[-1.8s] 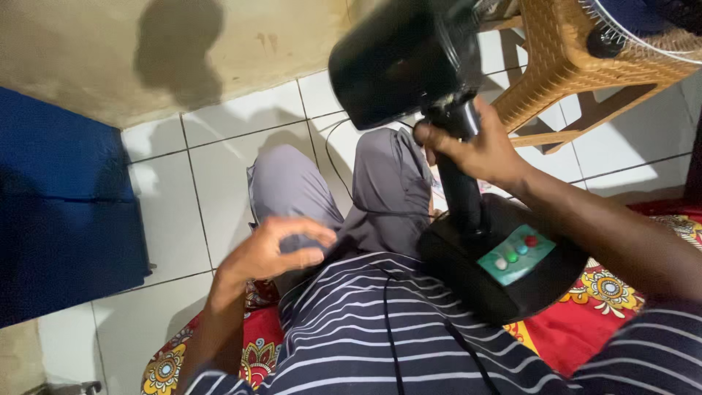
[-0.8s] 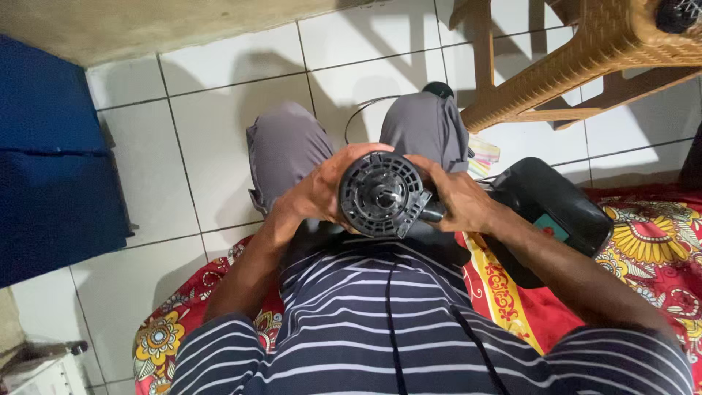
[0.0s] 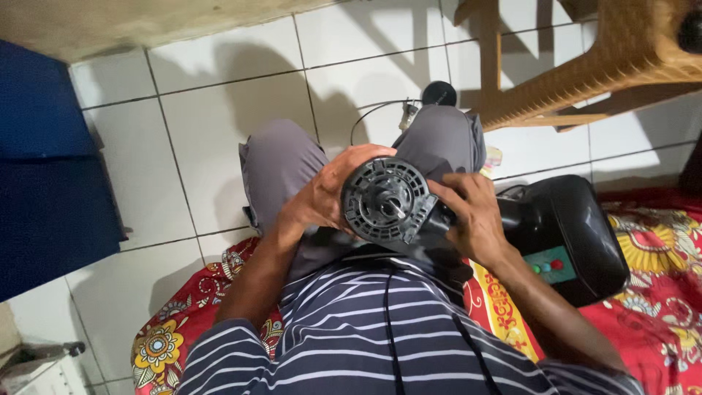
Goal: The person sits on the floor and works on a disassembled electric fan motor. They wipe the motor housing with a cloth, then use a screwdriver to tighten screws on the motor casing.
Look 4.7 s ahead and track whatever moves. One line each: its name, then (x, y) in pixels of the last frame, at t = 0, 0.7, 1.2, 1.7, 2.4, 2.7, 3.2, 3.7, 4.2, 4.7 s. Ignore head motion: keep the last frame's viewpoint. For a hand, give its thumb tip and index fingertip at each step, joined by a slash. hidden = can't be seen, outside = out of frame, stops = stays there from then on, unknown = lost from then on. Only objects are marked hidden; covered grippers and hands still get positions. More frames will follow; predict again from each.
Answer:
black fan body with motor and base: (412, 206) (412, 206) (405, 208) (411, 216) (392, 204) (397, 212) (394, 208) (395, 214) (400, 209) (407, 205)
white cloth with colorful stripes: (493, 159) (493, 159) (493, 159) (493, 159) (493, 159) (493, 159) (493, 159) (493, 159) (493, 159) (486, 125)
left hand: (369, 245)/(385, 158) (369, 244)/(383, 151) (358, 247)/(374, 156) (357, 252)/(384, 160) (349, 233)/(370, 136) (351, 242)/(374, 148) (341, 237)/(375, 147) (338, 238)/(371, 153) (349, 233)/(371, 150) (353, 229)/(380, 142)
right hand: (447, 222)/(418, 171) (425, 225)/(424, 181) (435, 226)/(437, 171) (438, 233)/(442, 180) (413, 243)/(422, 200) (417, 241)/(431, 190) (417, 250)/(420, 186) (494, 184)/(483, 174) (473, 137)/(490, 120) (471, 154)/(481, 142)

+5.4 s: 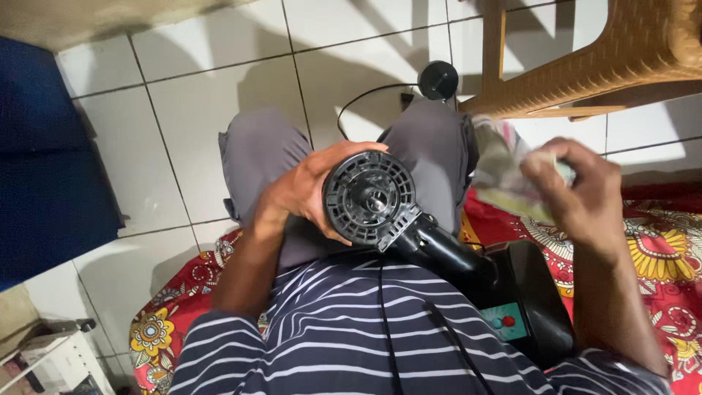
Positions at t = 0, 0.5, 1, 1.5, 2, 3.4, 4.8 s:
black fan body with motor and base: (397, 219) (376, 203) (384, 219) (395, 216) (398, 225) (401, 219) (399, 207)
white cloth with colorful stripes: (509, 170) (399, 212) hidden (427, 233) (436, 223) (444, 207) (451, 208)
left hand: (348, 244)/(380, 150) (350, 247)/(378, 153) (341, 243)/(373, 148) (354, 251)/(369, 150) (362, 252)/(369, 162) (385, 250)/(387, 159) (377, 246)/(387, 155)
right hand: (526, 167)/(525, 169) (380, 261)/(353, 243) (466, 214)/(459, 209) (433, 240)/(425, 235) (426, 256)/(413, 257) (403, 275)/(390, 254) (394, 272)/(374, 248)

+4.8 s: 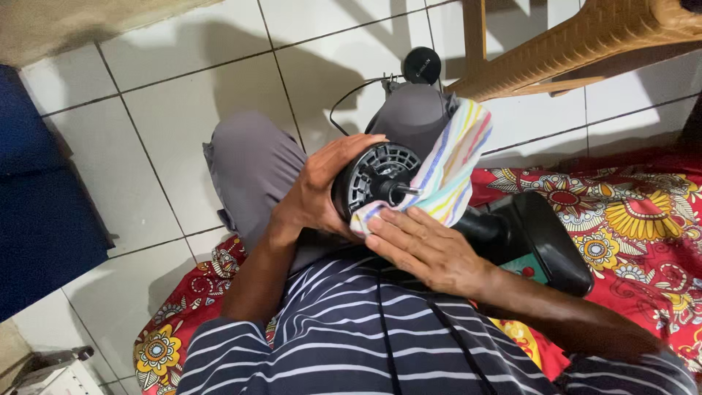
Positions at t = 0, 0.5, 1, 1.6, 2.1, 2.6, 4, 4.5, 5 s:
white cloth with colorful stripes: (444, 176) (444, 175) (450, 179) (455, 174) (457, 171) (454, 173) (463, 183) (458, 186) (469, 186)
right hand: (394, 257)/(371, 235) (402, 259)/(377, 237) (396, 266)/(370, 250) (405, 243)/(400, 232) (394, 235)/(399, 220) (394, 244)/(385, 226) (398, 238)/(392, 220) (385, 247)/(382, 221) (416, 242)/(416, 222)

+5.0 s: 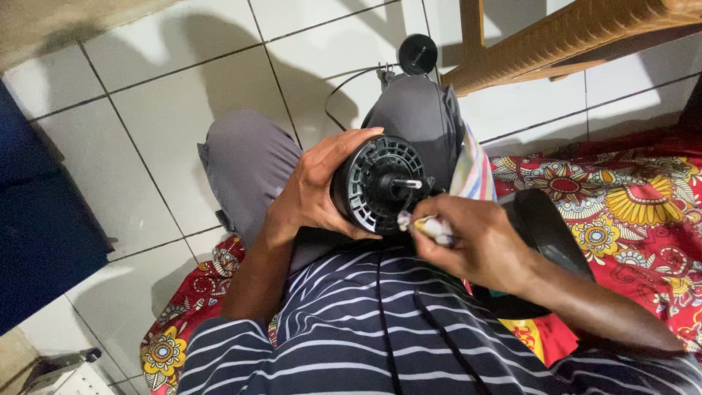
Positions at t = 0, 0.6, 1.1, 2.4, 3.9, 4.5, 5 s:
black fan body with motor and base: (404, 192) (404, 190) (406, 196) (414, 198) (388, 234) (354, 206) (385, 211)
white cloth with colorful stripes: (472, 181) (465, 181) (465, 190) (470, 189) (461, 156) (437, 170) (454, 157)
left hand: (379, 237)/(377, 134) (378, 229)/(376, 130) (372, 229)/(372, 128) (375, 227)/(376, 134) (367, 242)/(376, 148) (357, 243)/(378, 155) (355, 242)/(374, 152)
right hand: (418, 239)/(419, 218) (406, 250)/(390, 230) (477, 210)/(452, 181) (437, 234)/(431, 218) (384, 220)/(359, 206) (396, 264)/(374, 252) (418, 209)/(414, 192)

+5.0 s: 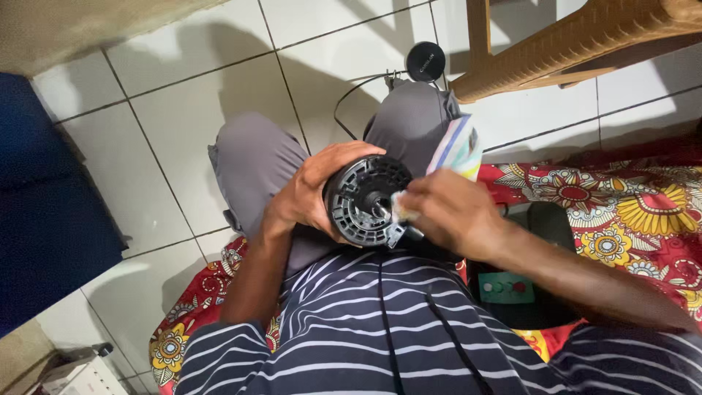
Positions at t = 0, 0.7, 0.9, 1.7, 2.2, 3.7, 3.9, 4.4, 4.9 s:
black fan body with motor and base: (384, 213) (397, 213) (404, 215) (417, 209) (426, 214) stops
white cloth with colorful stripes: (452, 159) (473, 177) (487, 169) (495, 175) stops
left hand: (356, 244)/(373, 155) (352, 235)/(372, 152) (355, 237)/(374, 153) (363, 235)/(386, 143) (365, 239)/(396, 136) (367, 241)/(402, 141) stops
right hand: (418, 211)/(412, 194) (449, 236)/(435, 221) (494, 187)/(492, 168) (556, 122)/(585, 86) (635, 33)/outside (638, 27)/(666, 3) (637, 34)/(658, 13) (656, 23)/(657, 6) (645, 38)/(648, 19)

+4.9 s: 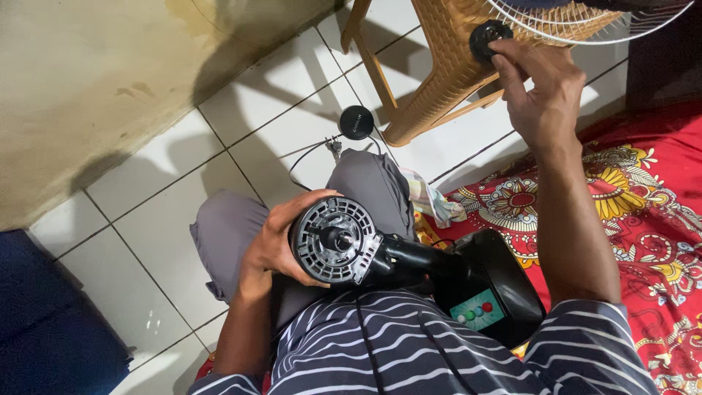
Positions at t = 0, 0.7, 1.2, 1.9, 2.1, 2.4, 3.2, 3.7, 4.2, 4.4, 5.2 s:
black fan body with motor and base: (373, 250) (374, 247) (370, 250) (373, 252) (372, 250) (373, 249) (338, 260) (338, 242) (351, 246) (353, 248) (355, 252)
black plastic ring nut: (489, 41) (415, 145) (393, 154) (393, 154) (393, 154) (393, 154) hidden hidden hidden hidden hidden
left hand: (327, 286)/(330, 198) (326, 286)/(331, 198) (326, 287)/(327, 196) (326, 287)/(333, 198) (328, 288)/(336, 197) (332, 283)/(337, 198) (296, 296)/(282, 216) (313, 288)/(273, 204) (321, 300)/(280, 218) (324, 297)/(281, 218) (326, 297)/(287, 221)
right hand: (503, 66)/(498, 52) (417, 156)/(413, 145) (413, 158)/(407, 146) (501, 58)/(498, 41) (498, 52)/(497, 42) (507, 45)/(505, 46) (420, 209)/(418, 206) (432, 275)/(416, 275) (380, 254)/(367, 213) (380, 253)/(359, 214) (391, 248)/(367, 223)

